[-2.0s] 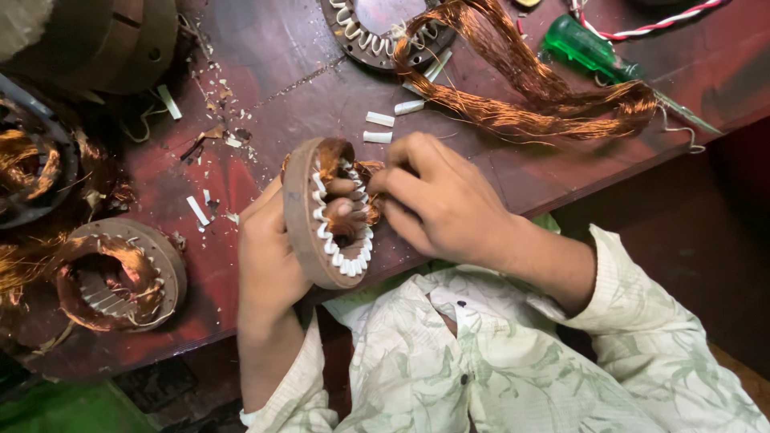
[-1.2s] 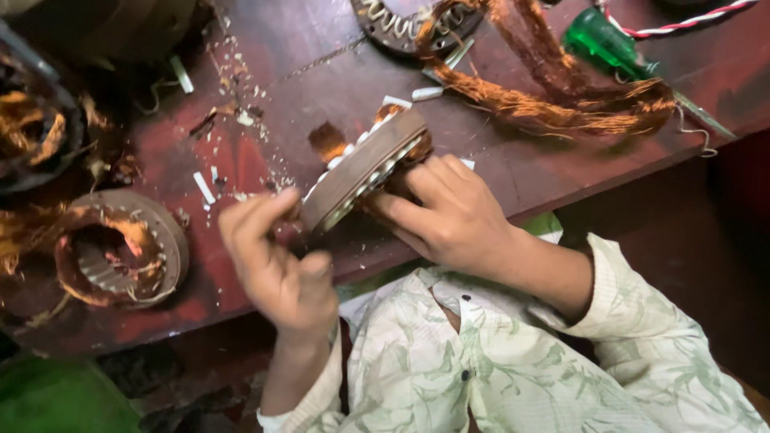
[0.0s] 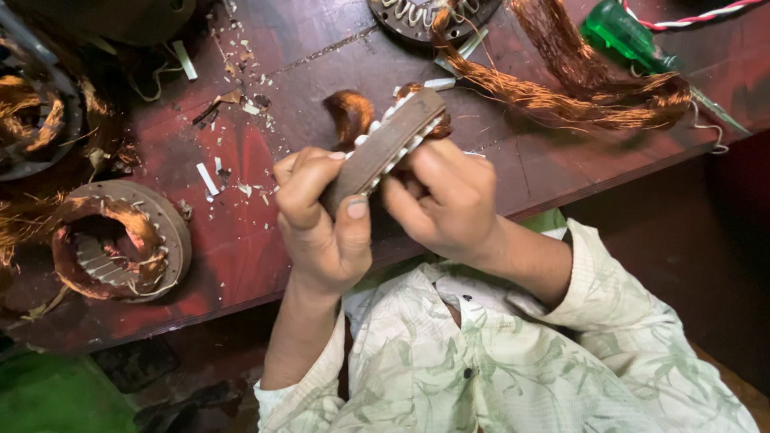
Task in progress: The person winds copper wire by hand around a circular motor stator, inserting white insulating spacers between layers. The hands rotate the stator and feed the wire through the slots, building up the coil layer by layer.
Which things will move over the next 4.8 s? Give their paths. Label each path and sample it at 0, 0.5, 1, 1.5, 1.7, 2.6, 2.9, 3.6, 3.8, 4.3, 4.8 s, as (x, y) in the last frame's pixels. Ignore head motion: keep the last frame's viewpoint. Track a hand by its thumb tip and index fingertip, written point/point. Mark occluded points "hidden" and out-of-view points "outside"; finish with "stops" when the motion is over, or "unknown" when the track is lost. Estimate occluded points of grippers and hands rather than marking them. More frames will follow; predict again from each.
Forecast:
round stator with white slot liners: (385, 147) (388, 139) (385, 131) (383, 134) (387, 134) (405, 139) (398, 135) (423, 160) (438, 150) (451, 146) (443, 159)
copper wire coil: (353, 117) (360, 113) (355, 108) (392, 167) (417, 148) (356, 125) (333, 121) (367, 164) (385, 159) (343, 166) (371, 187)
left hand: (360, 200)/(330, 167) (366, 176)/(338, 143) (358, 167)/(331, 142) (363, 165)/(333, 134) (371, 169)/(339, 136) (407, 176)/(369, 150) (401, 172)/(359, 146) (363, 208)/(334, 160) (414, 207)/(352, 184) (345, 183)/(289, 163) (385, 210)/(318, 162)
right hand: (386, 172)/(385, 155) (393, 201)/(399, 180) (389, 187)/(388, 167) (407, 183)/(411, 171) (438, 156)/(446, 144) (408, 163)/(410, 150) (385, 151)/(385, 129) (428, 267)/(408, 124) (431, 256)/(412, 115) (449, 208)/(454, 123) (438, 225)/(431, 140)

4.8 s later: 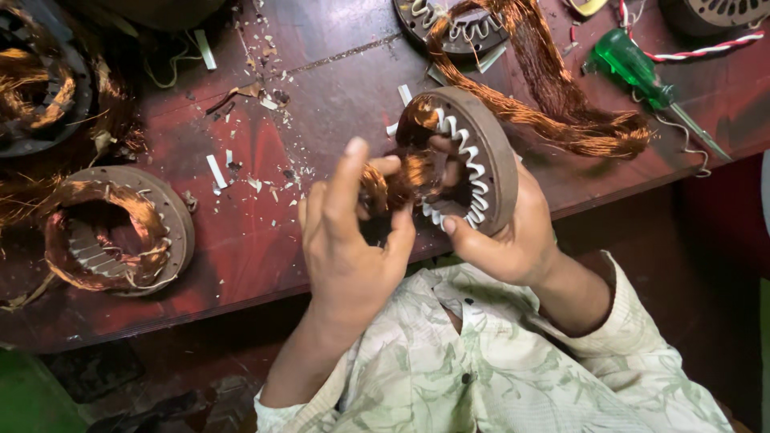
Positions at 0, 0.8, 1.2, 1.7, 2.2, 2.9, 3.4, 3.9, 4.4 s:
round stator with white slot liners: (461, 161) (452, 171) (453, 172) (458, 159) (453, 170) (455, 164) (445, 174) (438, 179) (437, 179)
copper wire coil: (395, 183) (382, 168) (348, 198) (348, 204) (358, 209) (336, 229) (277, 225) (282, 215) (278, 207)
left hand: (401, 208)/(353, 153) (405, 196)/(358, 132) (371, 222)/(299, 152) (345, 237)/(340, 232) (281, 228)/(281, 197) (255, 258)/(225, 249) (413, 213)/(398, 187) (413, 183)/(384, 172) (398, 178)/(386, 180)
right hand: (452, 224)/(450, 142) (434, 226)/(445, 184) (439, 222)/(457, 163) (458, 206)/(463, 161) (448, 214)/(455, 175) (450, 210)/(455, 176) (440, 220)/(456, 165) (436, 224)/(445, 173) (432, 224)/(445, 175)

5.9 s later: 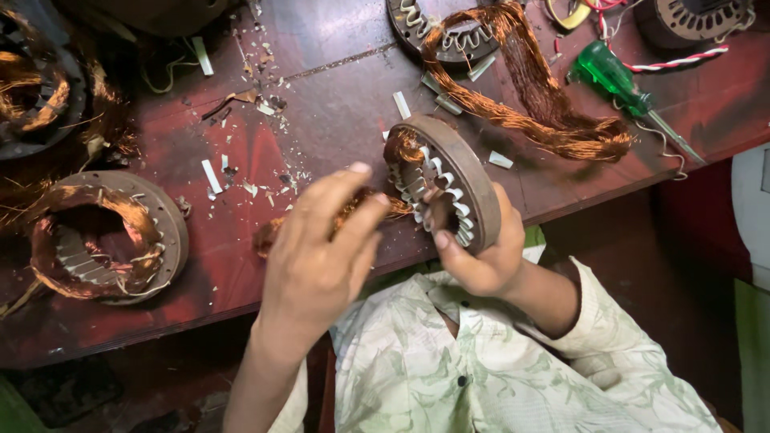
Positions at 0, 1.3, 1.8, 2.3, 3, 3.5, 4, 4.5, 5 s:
round stator with white slot liners: (445, 184) (436, 170) (451, 179) (475, 182) (460, 183) (458, 184) (460, 185) (452, 200) (440, 190)
copper wire coil: (343, 216) (334, 241) (308, 250) (340, 248) (331, 250) (377, 259) (322, 234) (324, 227) (329, 101)
left hand: (379, 238)/(379, 199) (277, 314)/(302, 277) (411, 216)/(399, 183) (407, 226)/(402, 182) (356, 271)/(364, 252) (357, 339)/(380, 306) (307, 284)/(273, 274) (317, 296)/(283, 238) (439, 227)/(422, 167)
right hand: (442, 232)/(448, 188) (435, 213)/(439, 175) (436, 245)/(450, 197) (494, 239)/(480, 205) (470, 236)/(471, 203) (463, 239)/(453, 209) (468, 235)/(451, 208) (429, 253)/(450, 227) (421, 249)/(423, 215)

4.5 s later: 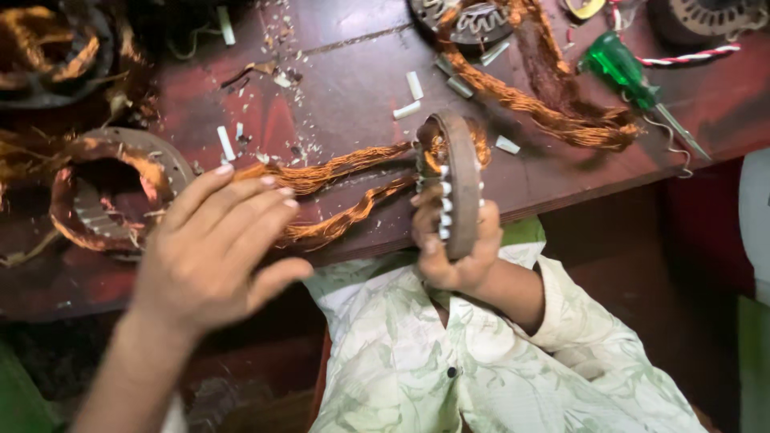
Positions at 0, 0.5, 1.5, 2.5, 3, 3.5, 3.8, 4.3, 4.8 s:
round stator with white slot liners: (451, 183) (440, 168) (364, 140) (372, 144) (379, 156) (382, 158) (375, 152) (364, 136) (375, 141)
copper wire coil: (325, 196) (338, 72) (238, 67) (239, 92) (253, 104) (257, 115) (255, 109) (247, 113) (254, 109)
left hand: (314, 263)/(284, 203) (437, 200)/(423, 140) (378, 177)/(323, 107) (387, 174)/(345, 128) (378, 192)/(364, 159) (384, 195)/(365, 139) (377, 187)/(355, 132) (368, 169)/(345, 135) (389, 178)/(364, 130)
right hand: (426, 235)/(448, 209) (418, 230)/(422, 193) (402, 183)/(408, 168) (428, 215)/(425, 191) (398, 189)/(399, 148) (396, 177)/(407, 150) (398, 170)/(404, 153) (398, 169)/(407, 153) (392, 174)/(404, 162)

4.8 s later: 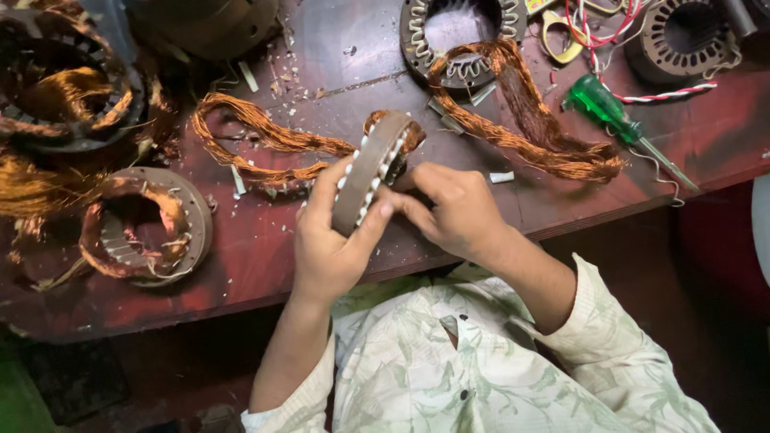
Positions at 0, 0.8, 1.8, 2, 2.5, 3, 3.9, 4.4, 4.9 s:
round stator with white slot liners: (373, 170) (375, 178) (371, 186) (371, 186) (376, 183) (376, 176) (378, 182) (378, 178) (385, 176)
copper wire coil: (267, 143) (267, 139) (265, 181) (267, 187) (267, 168) (275, 170) (285, 177) (280, 165) (287, 174)
left hand: (386, 203)/(363, 160) (398, 217)/(369, 169) (403, 227)/(381, 189) (401, 230)/(369, 174) (406, 221)/(381, 174) (394, 209)/(381, 174) (400, 215)/(384, 180) (396, 205)/(377, 169) (400, 200)/(386, 180)
right hand: (391, 200)/(402, 189) (445, 174)/(454, 146) (401, 169)/(406, 137) (404, 169)/(405, 120) (407, 178)/(410, 140) (408, 174)/(414, 148) (417, 178)/(421, 164) stops

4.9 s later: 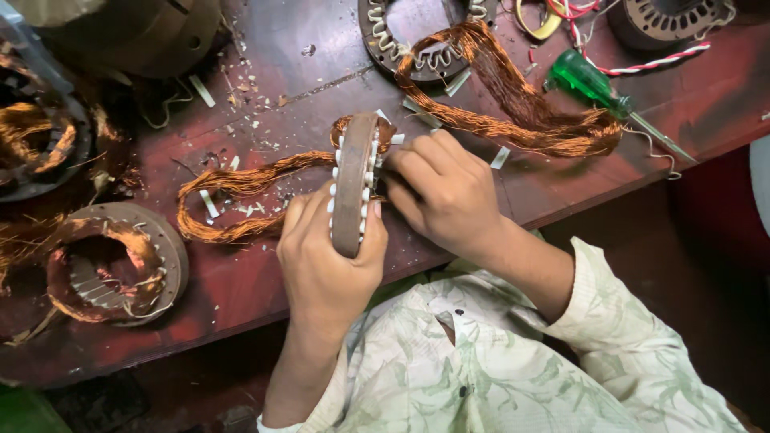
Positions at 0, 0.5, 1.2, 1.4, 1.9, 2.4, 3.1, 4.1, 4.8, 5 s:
round stator with white slot liners: (356, 184) (352, 191) (356, 194) (362, 195) (361, 195) (363, 197) (370, 191) (345, 191) (320, 194) (311, 195)
copper wire coil: (250, 197) (254, 192) (240, 159) (242, 185) (243, 196) (265, 213) (309, 189) (418, 208) (467, 96) (604, 129)
left hand: (376, 207)/(358, 188) (374, 222)/(335, 210) (376, 235)/(341, 212) (387, 237)/(349, 213) (386, 230)/(344, 211) (395, 236)/(352, 216) (408, 231)/(358, 209) (361, 227)/(334, 208) (303, 232)/(293, 200) (290, 238)/(299, 209)
right hand: (392, 179)/(396, 163) (393, 211)/(400, 189) (403, 207)/(404, 197) (400, 207)/(407, 193) (397, 185)/(401, 169) (390, 194)/(402, 172) (427, 188)/(429, 177) (421, 243)/(425, 211) (470, 138)/(486, 126) (563, 143)/(585, 125)

